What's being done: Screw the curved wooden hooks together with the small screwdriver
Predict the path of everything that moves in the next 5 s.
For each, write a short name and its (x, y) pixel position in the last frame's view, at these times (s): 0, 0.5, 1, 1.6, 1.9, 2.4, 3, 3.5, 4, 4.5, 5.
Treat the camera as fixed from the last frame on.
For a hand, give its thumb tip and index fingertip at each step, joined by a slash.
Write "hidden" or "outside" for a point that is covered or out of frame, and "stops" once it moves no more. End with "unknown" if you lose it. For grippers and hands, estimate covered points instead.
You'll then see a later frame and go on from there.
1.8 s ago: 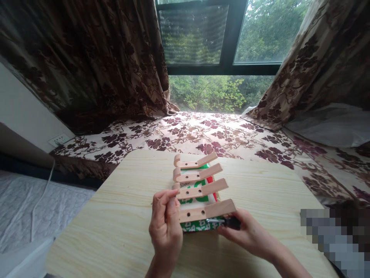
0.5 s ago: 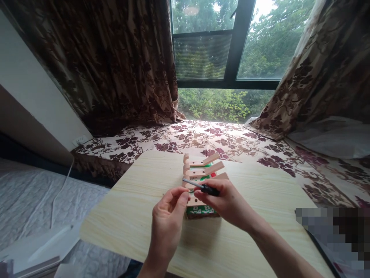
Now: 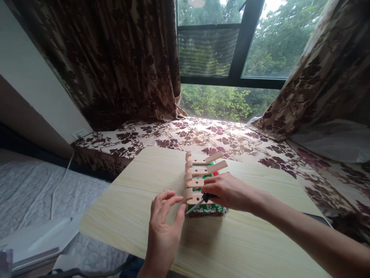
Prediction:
small black-handled screwdriver: (202, 202) (198, 210) (199, 210) (202, 208) (201, 208) (218, 190) (215, 191) (213, 193) stops
left hand: (182, 205)/(183, 200) (177, 209)/(179, 202) (187, 219)/(193, 206) (200, 204)/(197, 197) (198, 201)/(197, 196) stops
right hand: (210, 195)/(208, 200) (198, 197)/(206, 203) (199, 198)/(199, 202) (205, 200)/(196, 201) (207, 201)/(197, 202) (224, 186)/(227, 191) (213, 195)/(219, 202) (218, 188)/(219, 194) (218, 184)/(219, 190) (220, 188)/(223, 193) (214, 188)/(219, 194)

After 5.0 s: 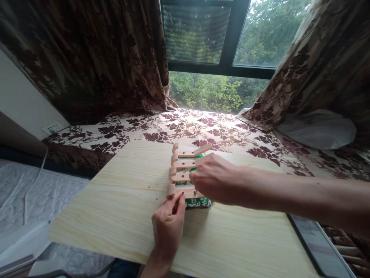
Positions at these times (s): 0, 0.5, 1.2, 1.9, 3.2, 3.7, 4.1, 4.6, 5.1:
small black-handled screwdriver: (196, 189) (196, 190) (191, 181) (188, 182) (183, 184) (184, 181) (184, 179) (182, 179) (186, 179)
rack of curved wooden hooks: (188, 173) (185, 172) (184, 171) (181, 171) (175, 173) stops
right hand: (199, 183)/(204, 190) (197, 181)/(199, 186) (195, 178)/(201, 182) (192, 180)/(196, 185) (188, 180)/(188, 185) (188, 179)/(186, 181) (186, 179)/(183, 178) (183, 179)/(181, 179) (188, 180)/(187, 180)

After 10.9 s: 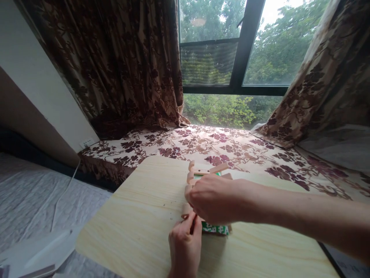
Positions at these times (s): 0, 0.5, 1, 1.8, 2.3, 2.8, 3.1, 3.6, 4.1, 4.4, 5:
small black-handled screwdriver: hidden hidden (202, 208) (203, 198) (201, 197) (201, 197) (202, 198) (214, 194) (217, 191) (215, 188) (214, 188)
rack of curved wooden hooks: (190, 188) (190, 190) (194, 189) (194, 193) (194, 193) (194, 194) (197, 196) (206, 195) (210, 195) stops
green and white tissue pack: (213, 229) (213, 229) (213, 229) (213, 229) (213, 229) (213, 229) (213, 229) (227, 224) (231, 223) stops
left hand: (195, 215)/(199, 211) (196, 214)/(200, 211) (197, 213)/(201, 210) (198, 213)/(200, 209) (198, 213)/(200, 208) (199, 217)/(198, 208) (189, 222)/(183, 208) (207, 218)/(202, 206) (211, 211)/(206, 205) (210, 212)/(207, 211) (212, 210)/(208, 213)
right hand: (203, 206)/(205, 209) (203, 201)/(206, 206) (204, 198)/(208, 203) (206, 198)/(204, 197) (203, 195)/(201, 196) (201, 195)/(200, 192) (203, 193)/(204, 195) (216, 191)/(210, 185) (217, 190)/(216, 188) (214, 187)/(216, 187) (210, 186)/(218, 191)

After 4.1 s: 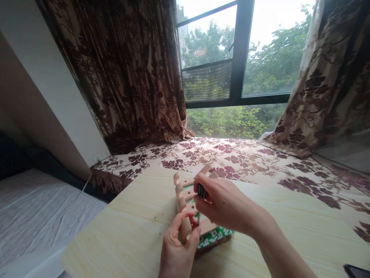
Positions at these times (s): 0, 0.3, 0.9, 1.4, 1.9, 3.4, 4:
small black-handled screwdriver: (201, 198) (200, 196) (198, 195) (197, 196) (200, 197) (198, 197) (200, 191)
green and white tissue pack: (213, 236) (214, 235) (212, 236) (211, 236) (211, 236) (210, 237) (212, 225)
left hand: (199, 225)/(195, 218) (198, 225)/(196, 225) (199, 223)/(197, 228) (199, 224)/(197, 229) (199, 225)/(197, 229) (197, 227)/(198, 229) (200, 218)/(198, 217)
right hand: (201, 197)/(200, 196) (200, 195)/(201, 195) (195, 193)/(202, 199) (193, 193)/(198, 195) (194, 193)/(201, 195) (192, 194)/(200, 199) (198, 189)/(195, 186)

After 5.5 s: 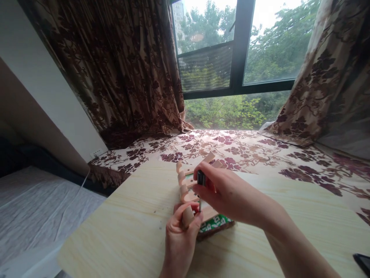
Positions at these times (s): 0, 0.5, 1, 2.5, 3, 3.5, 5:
small black-handled screwdriver: (201, 185) (201, 185) (199, 187) (197, 187) stops
left hand: (201, 212)/(197, 211) (200, 212)/(196, 213) (200, 212)/(194, 214) (201, 214)/(194, 219) stops
right hand: (199, 188)/(200, 187) (200, 186)/(205, 187) (195, 189)/(190, 180) (195, 188)/(186, 179) (194, 192)/(186, 182) (193, 192)/(187, 184) (192, 192)/(193, 188)

